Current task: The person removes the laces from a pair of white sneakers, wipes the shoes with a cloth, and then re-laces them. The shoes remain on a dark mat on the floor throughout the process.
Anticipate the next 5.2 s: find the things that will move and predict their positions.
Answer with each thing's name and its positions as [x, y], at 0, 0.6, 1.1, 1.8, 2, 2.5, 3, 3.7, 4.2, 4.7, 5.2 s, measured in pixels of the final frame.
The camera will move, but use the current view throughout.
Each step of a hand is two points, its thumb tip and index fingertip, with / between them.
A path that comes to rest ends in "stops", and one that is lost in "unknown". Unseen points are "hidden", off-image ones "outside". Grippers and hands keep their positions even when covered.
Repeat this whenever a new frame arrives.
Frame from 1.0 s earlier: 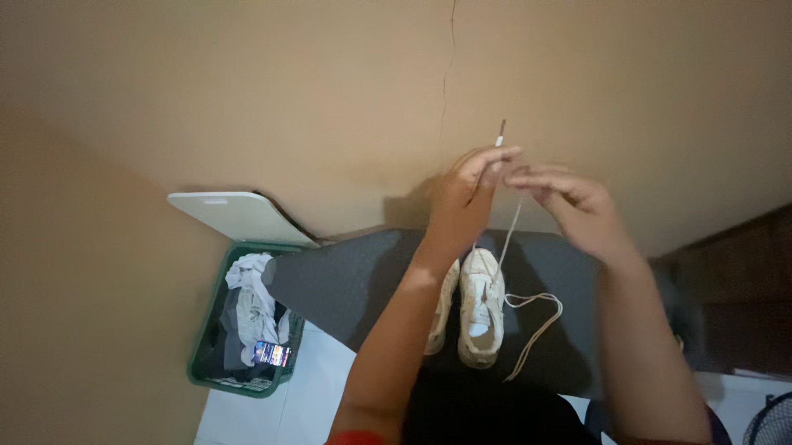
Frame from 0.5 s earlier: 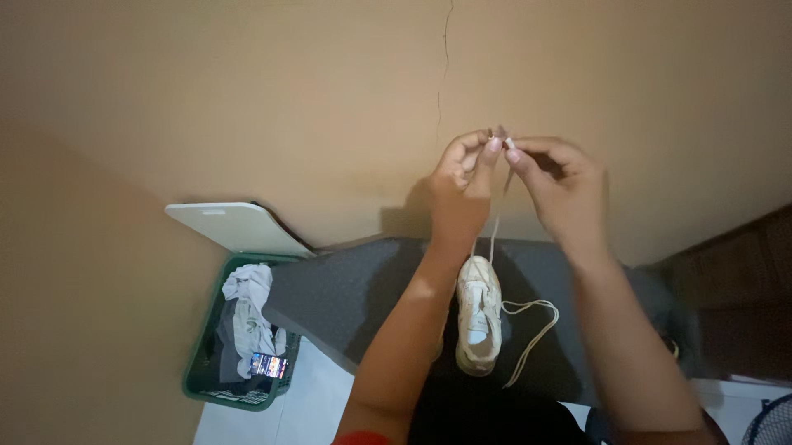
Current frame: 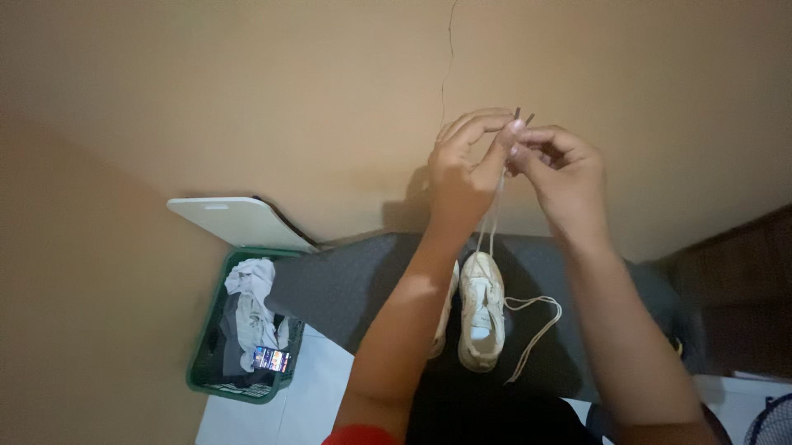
white shoelace: [494, 220] [510, 219] [502, 241] [486, 293] [488, 293] [487, 308] [489, 294] [456, 243] [509, 243] [516, 217] [525, 219]
left hand: [519, 125]/[517, 121] [522, 138]/[523, 125] [470, 260]/[487, 278] [467, 281]/[462, 279] [468, 286]/[462, 284] [468, 291]/[463, 288] [466, 280]/[453, 283] [441, 173]/[447, 163] [475, 165]/[489, 161] [517, 121]/[527, 113] [456, 119]/[466, 114]
right hand: [515, 149]/[515, 140] [532, 137]/[533, 127] [520, 203]/[515, 204] [493, 279]/[493, 276] [492, 281]/[495, 276] [500, 311]/[504, 307] [503, 272]/[509, 277] [452, 322]/[455, 302] [541, 168]/[523, 187] [535, 122]/[530, 111] [576, 109]/[572, 105]

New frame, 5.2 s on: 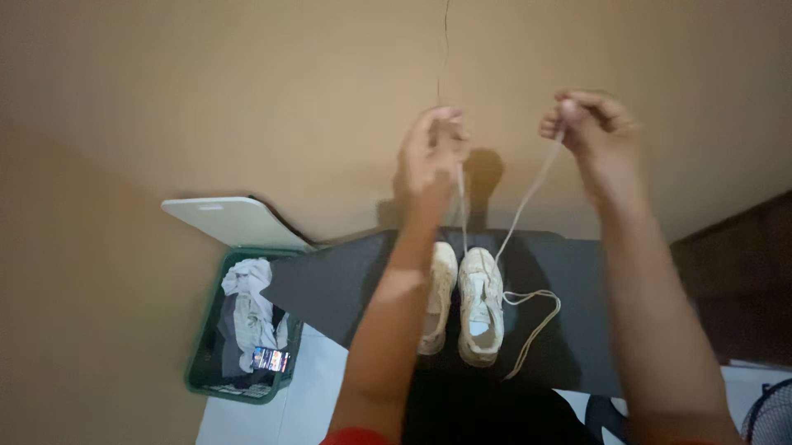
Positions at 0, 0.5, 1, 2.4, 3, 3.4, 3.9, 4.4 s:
white shoelace: [517, 215] [474, 247] [466, 249] [465, 250] [465, 250] [465, 252] [465, 252] [471, 249]
left hand: [448, 118]/[457, 113] [457, 285]/[447, 277] [464, 290]/[449, 283] [467, 288]/[456, 282] [464, 288]/[451, 283] [464, 289]/[452, 284] [465, 290]/[453, 285] [469, 295]/[451, 285]
right hand: [564, 107]/[560, 103] [475, 280]/[473, 277] [475, 280]/[472, 279] [473, 282]/[466, 279] [475, 279]/[470, 277] [477, 283]/[471, 281] [475, 285]/[470, 284] [471, 296]/[466, 292]

